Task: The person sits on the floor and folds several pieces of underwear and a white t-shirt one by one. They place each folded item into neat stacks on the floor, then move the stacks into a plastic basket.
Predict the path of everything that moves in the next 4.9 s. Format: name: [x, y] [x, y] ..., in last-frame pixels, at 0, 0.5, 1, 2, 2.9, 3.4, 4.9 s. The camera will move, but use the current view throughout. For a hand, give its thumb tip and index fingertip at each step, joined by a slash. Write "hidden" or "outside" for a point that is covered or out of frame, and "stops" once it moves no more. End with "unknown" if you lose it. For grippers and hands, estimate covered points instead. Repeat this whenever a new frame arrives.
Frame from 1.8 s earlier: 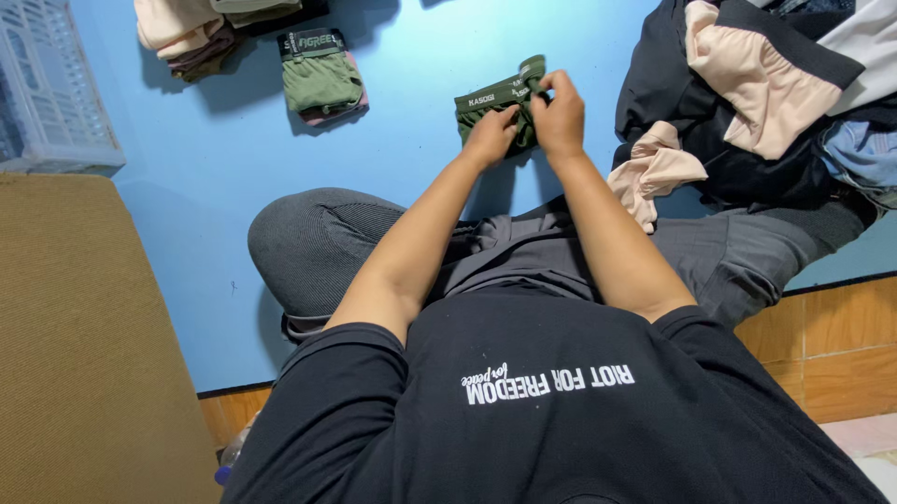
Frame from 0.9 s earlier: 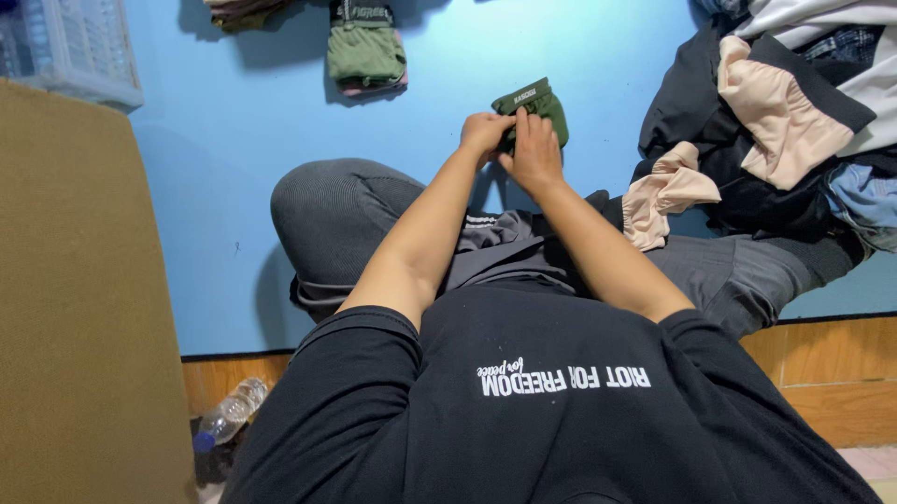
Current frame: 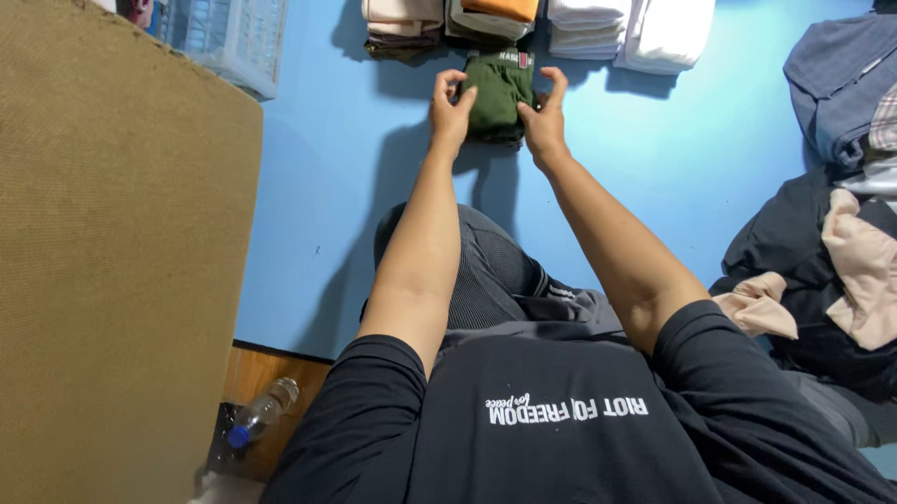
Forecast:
peach underwear with black waistband: [757, 305] [757, 305] [757, 305] [782, 322] [666, 267] [702, 256] [626, 202]
left hand: [481, 90]/[465, 72] [491, 101]/[483, 72] [484, 91]/[482, 71] [672, 283]/[672, 250] [637, 204]/[633, 203] [662, 199]/[679, 183] [592, 243]/[582, 227]
right hand: [521, 106]/[545, 71] [483, 111]/[493, 77] [481, 124]/[489, 74] [715, 320]/[749, 299] [727, 320]/[737, 268] [798, 302]/[805, 275] [664, 252]/[670, 245]

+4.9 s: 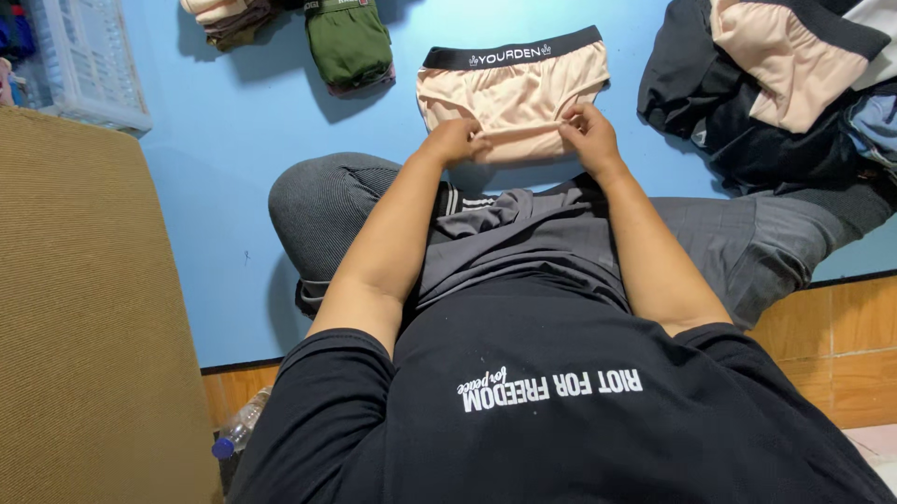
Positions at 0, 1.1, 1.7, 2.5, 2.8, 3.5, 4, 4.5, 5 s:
peach underwear with black waistband: [512, 95] [521, 97] [521, 97] [531, 92] [550, 89] [578, 88] [582, 82] [572, 86] [546, 96]
left hand: [490, 147]/[478, 136] [467, 155]/[476, 142] [453, 113]/[444, 106] [440, 115]/[426, 107] [456, 93]/[447, 97] [510, 146]/[520, 120] [502, 129]/[510, 111] [554, 147]/[552, 91] [521, 88]/[514, 77]
right hand: [561, 129]/[565, 120] [582, 143]/[567, 129] [594, 70]/[603, 63] [578, 93]/[595, 54] [466, 152]/[470, 104] [542, 97]/[554, 82] [511, 122]/[533, 77] [608, 83]/[647, 60] [560, 86]/[566, 63]

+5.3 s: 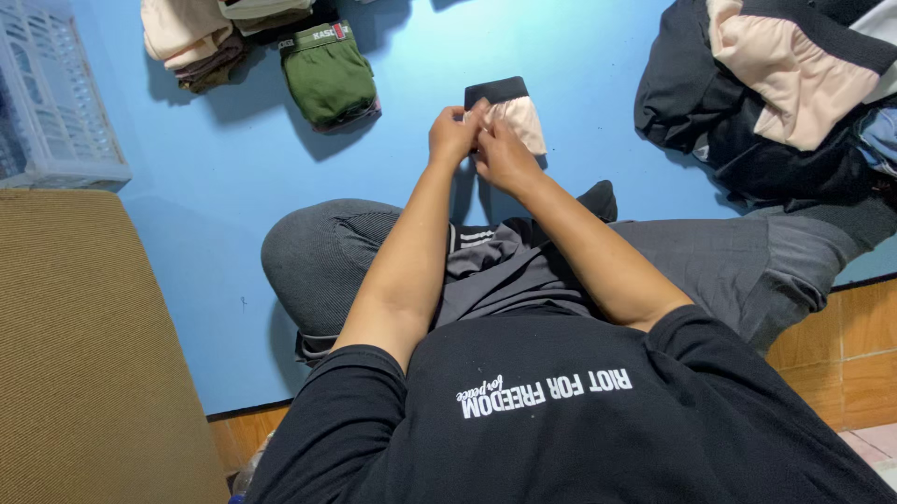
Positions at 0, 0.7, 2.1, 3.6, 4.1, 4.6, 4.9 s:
peach underwear with black waistband: [507, 116] [460, 91] [337, 74] [364, 71] stops
peach underwear with black waistband: [796, 70] [796, 70] [796, 70] [666, 54] [550, 112] [508, 117] [510, 118]
left hand: [479, 109]/[462, 114] [469, 83]/[468, 95] [362, 48]/[344, 29] [645, 33]/[659, 36] [532, 146]/[520, 103] [430, 109]/[423, 99] [428, 96]/[408, 86]
right hand: [480, 155]/[475, 126] [469, 113]/[466, 82] [452, 91]/[449, 65] [743, 87]/[740, 81] [596, 107]/[621, 84] [543, 124]/[548, 111] [554, 151]/[549, 155]

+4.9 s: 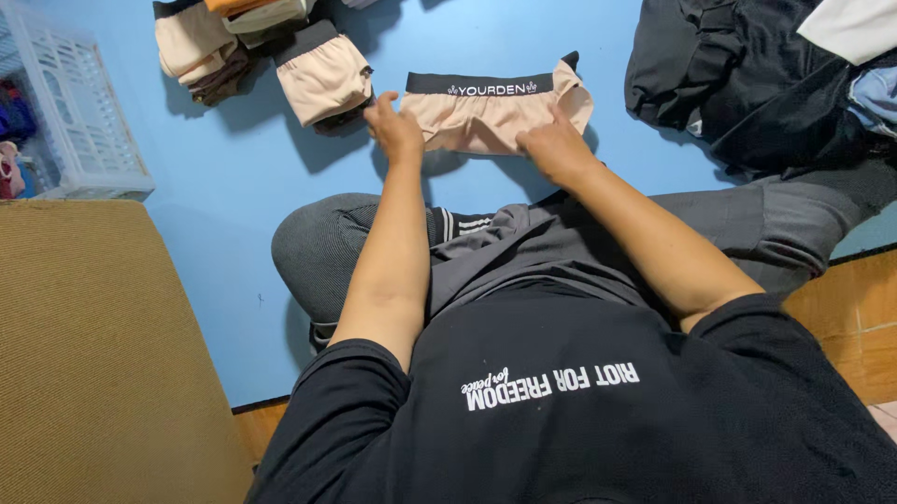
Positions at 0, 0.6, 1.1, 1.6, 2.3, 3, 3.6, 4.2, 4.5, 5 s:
peach underwear with black waistband: [491, 115] [501, 117] [503, 124] [514, 127] [525, 114] [513, 131] [502, 134] [505, 135] [507, 128] [516, 118]
left hand: [410, 100]/[390, 92] [451, 124]/[443, 124] [450, 128]/[429, 127] [441, 126]/[412, 94] [477, 134]/[457, 94] [450, 187]/[457, 166] [473, 183]/[467, 170] [483, 205]/[480, 167] [461, 173]/[472, 165] [457, 118]/[445, 116]
right hand: [533, 143]/[528, 147] [560, 115]/[563, 106] [569, 121]/[584, 108] [505, 144]/[509, 108] [572, 109]/[587, 71] [574, 184]/[580, 177] [541, 175]/[542, 165] [538, 198]/[540, 168] [558, 181]/[548, 164] [577, 105]/[594, 106]

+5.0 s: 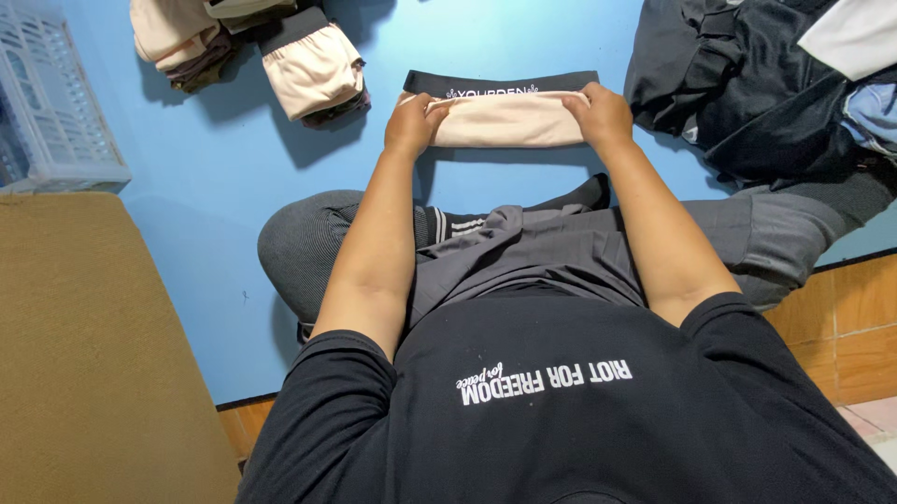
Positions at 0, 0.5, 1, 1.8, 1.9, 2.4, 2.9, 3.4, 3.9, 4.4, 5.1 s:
peach underwear with black waistband: [505, 112] [525, 107] [514, 107] [561, 103] [561, 102] [551, 108] [515, 115] [499, 117] [424, 93] [257, 81] [274, 87]
underwear stack with light green and mauve pairs: [336, 112] [336, 112] [336, 112] [336, 112] [336, 112] [336, 112] [336, 112] [336, 112] [336, 112] [336, 112] [330, 130]
left hand: [444, 110]/[432, 107] [441, 112]/[399, 81] [430, 108]/[406, 103] [519, 118]/[523, 97] [511, 129]/[530, 96] [519, 141]/[525, 101] [466, 93]/[468, 111] [479, 116]/[462, 110] [458, 101]/[462, 90] [290, 75]/[252, 66] [283, 84]/[300, 118]
right hand: [566, 101]/[582, 102] [476, 137]/[483, 100] [549, 98]/[557, 66] [528, 101]/[531, 80] [529, 105]/[535, 84] [583, 112]/[608, 106] [499, 118]/[499, 107] [489, 150]/[497, 103] [447, 82]/[440, 82] [320, 69]/[311, 63] [314, 76]/[325, 90]

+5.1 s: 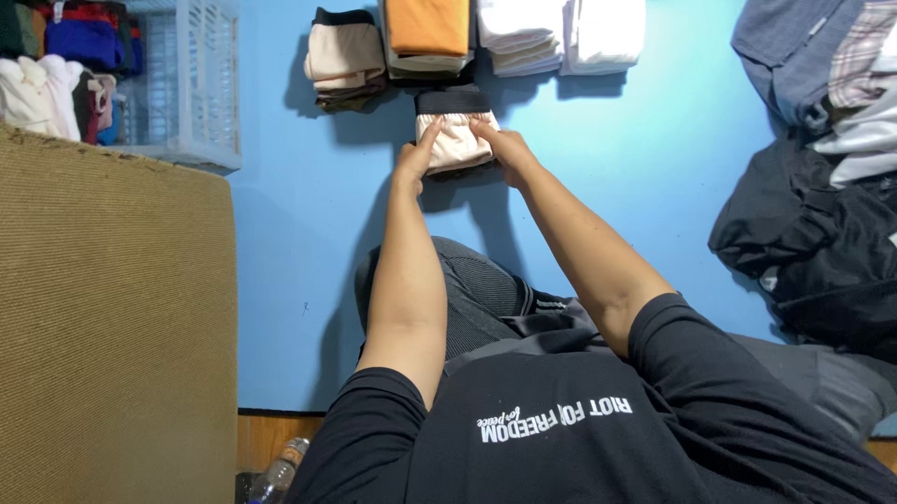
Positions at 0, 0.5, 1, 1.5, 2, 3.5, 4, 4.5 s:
peach underwear with black waistband: [457, 132] [598, 136] [750, 156] [781, 160] stops
underwear stack with light green and mauve pairs: [461, 171] [570, 178] [712, 186] [726, 185] stops
stack of peach and brown underwear: [346, 59] [346, 59] [346, 59] [346, 59] [346, 59] [519, 152] [855, 47] [788, 80]
left hand: [439, 120]/[426, 148] [571, 123]/[565, 135] [733, 148]/[684, 146] [666, 138]/[635, 128] [412, 94]/[398, 104] [482, 150]/[471, 142] [777, 47]/[745, 34] [696, 93]/[672, 88]
right hand: [474, 124]/[470, 135] [608, 133]/[591, 131] [758, 162]/[755, 152] [771, 134]/[812, 110] [491, 127]/[489, 124] [551, 146]/[527, 147] [848, 45]/[845, 38] [776, 94]/[812, 64]

